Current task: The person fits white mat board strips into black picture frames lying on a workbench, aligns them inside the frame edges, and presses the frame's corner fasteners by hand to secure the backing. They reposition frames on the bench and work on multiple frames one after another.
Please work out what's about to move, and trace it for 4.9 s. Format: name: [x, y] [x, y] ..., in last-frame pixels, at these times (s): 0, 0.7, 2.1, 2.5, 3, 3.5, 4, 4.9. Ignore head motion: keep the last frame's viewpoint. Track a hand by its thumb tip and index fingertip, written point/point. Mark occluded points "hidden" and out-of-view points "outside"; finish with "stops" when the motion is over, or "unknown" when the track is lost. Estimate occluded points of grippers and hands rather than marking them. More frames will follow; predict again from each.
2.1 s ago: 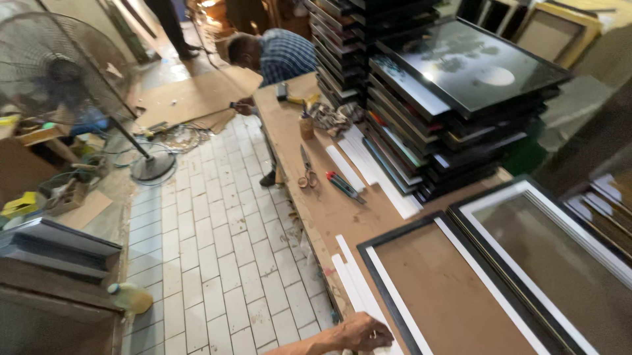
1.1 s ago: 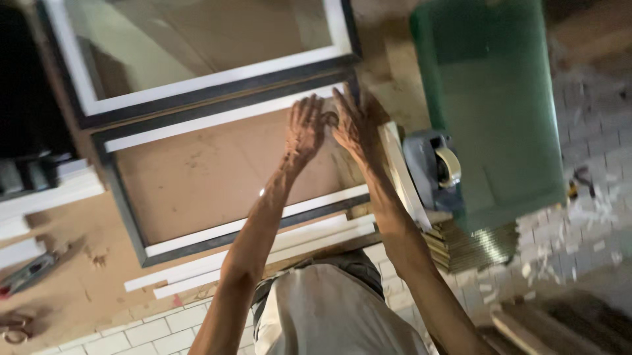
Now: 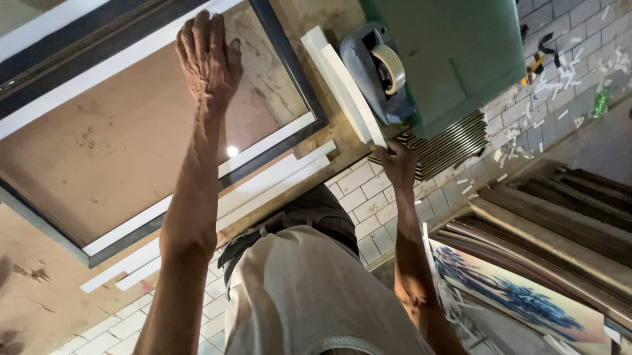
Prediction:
short white mat board strip: [354, 95] [273, 55] [283, 55] stops
left hand: [236, 37]/[217, 10] [244, 30]/outside [271, 34]/outside [271, 35]/outside [267, 35]/[247, 2] [267, 39]/[250, 1] [269, 35]/outside [265, 38]/outside
right hand: [374, 147]/[378, 146] [307, 113]/[307, 116] [416, 134]/[419, 124] [430, 122]/[433, 112] [405, 105]/[407, 103] [394, 120]/[390, 112] [397, 120]/[396, 117] [390, 139]/[394, 132]

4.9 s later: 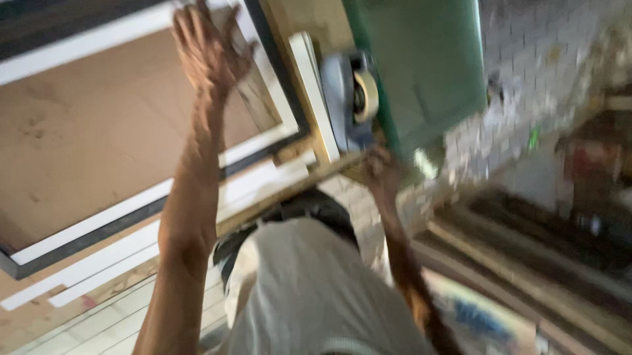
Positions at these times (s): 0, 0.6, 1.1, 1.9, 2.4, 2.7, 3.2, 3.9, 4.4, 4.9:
piece of clear tape: hidden [344, 58] outside outside outside outside outside outside hidden hidden
left hand: [248, 43]/[233, 2] [260, 40]/outside [265, 35]/outside [272, 40]/outside [274, 40]/outside [274, 40]/outside [274, 43]/outside [274, 41]/outside [270, 39]/outside [264, 35]/outside
right hand: [364, 155]/[367, 149] [338, 94]/[343, 56] outside outside outside outside outside outside outside [280, 9]/outside

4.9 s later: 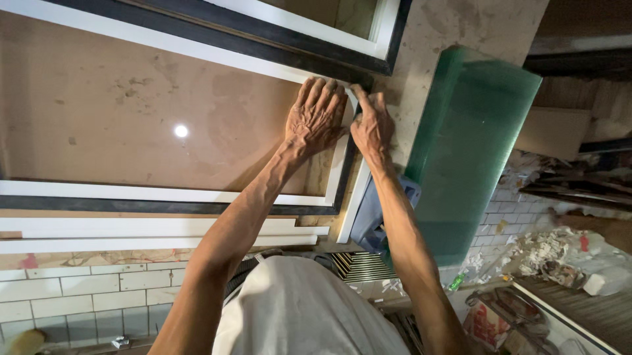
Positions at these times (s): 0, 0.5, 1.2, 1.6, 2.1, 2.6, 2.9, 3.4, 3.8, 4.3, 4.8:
left hand: [344, 127]/[340, 89] [346, 130]/[340, 87] [344, 127]/[337, 80] [323, 158]/[330, 129] [285, 194]/[294, 170] [283, 190]/[292, 168] [282, 190]/[292, 168] [289, 189]/[297, 172] [290, 226]/[311, 218] [326, 166]/[338, 172] [310, 194]/[325, 194]
right hand: [364, 116]/[355, 83] [369, 121]/[356, 85] [402, 192]/[414, 173] [390, 253]/[391, 241] [375, 230]/[374, 222] [360, 241]/[362, 237] [362, 235]/[367, 230] [328, 250]/[331, 239] [305, 232]/[344, 210] [319, 210]/[340, 202] [317, 201]/[333, 195]

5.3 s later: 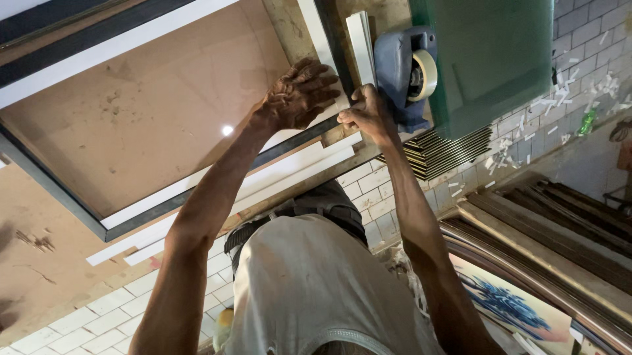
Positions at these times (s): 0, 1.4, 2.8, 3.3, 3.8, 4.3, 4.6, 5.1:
left hand: [328, 107]/[339, 94] [332, 100]/[340, 92] [344, 110]/[336, 76] [345, 120]/[335, 72] [346, 118]/[340, 91] [346, 148]/[347, 138] [349, 145]/[350, 136] [356, 145]/[356, 134]
right hand: [342, 111]/[353, 96] [380, 149]/[387, 135] [391, 162]/[392, 157] [429, 121]/[430, 110] [434, 122]/[442, 109] [366, 132]/[385, 126] stops

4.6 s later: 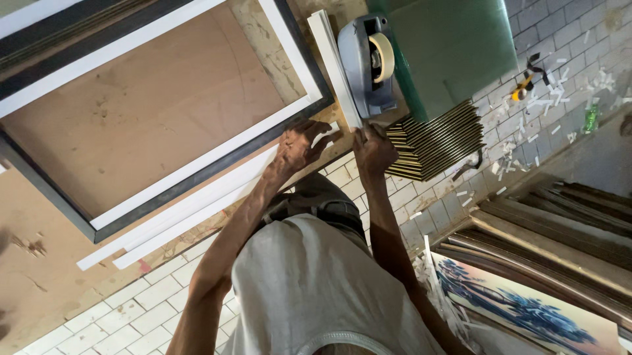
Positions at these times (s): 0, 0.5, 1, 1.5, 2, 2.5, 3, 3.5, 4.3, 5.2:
short white mat board strip: hidden hidden [341, 77] [346, 70] [336, 75] [317, 76] [333, 72] [310, 81] [271, 88] [117, 156]
left hand: [328, 138]/[327, 128] [336, 137]/[334, 126] [346, 122]/[340, 111] [349, 105]/[355, 105] [344, 109]/[344, 112] [332, 107]/[330, 99] [331, 108]/[339, 104] [316, 119]/[317, 111] [285, 124]/[285, 116] [150, 193]/[132, 184]
right hand: [353, 127]/[365, 120] [351, 127]/[363, 120] [356, 130]/[367, 122] [348, 134]/[350, 132] [353, 139]/[354, 138] [373, 132]/[377, 127] [387, 97]/[384, 94] [385, 115]/[383, 114] [319, 120]/[330, 76] [99, 138]/[91, 76]

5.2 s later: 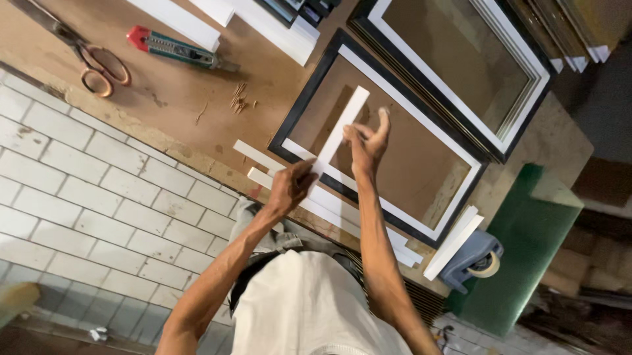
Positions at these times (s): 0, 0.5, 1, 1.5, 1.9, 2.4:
short white mat board strip: [334, 140] [317, 104] stops
piece of clear tape: [381, 115] [359, 67] [358, 71] [352, 86] [348, 88] [348, 69]
left hand: [315, 173]/[314, 157] [314, 125]/[324, 103] [332, 88]/[341, 73] [332, 90]/[336, 82] [333, 92]/[337, 81] [331, 96]/[336, 83]
right hand: [346, 127]/[381, 107] [326, 81]/[368, 54] [327, 83]/[362, 58] [351, 93]/[354, 83] [347, 93]/[354, 74] [356, 66]/[355, 63]

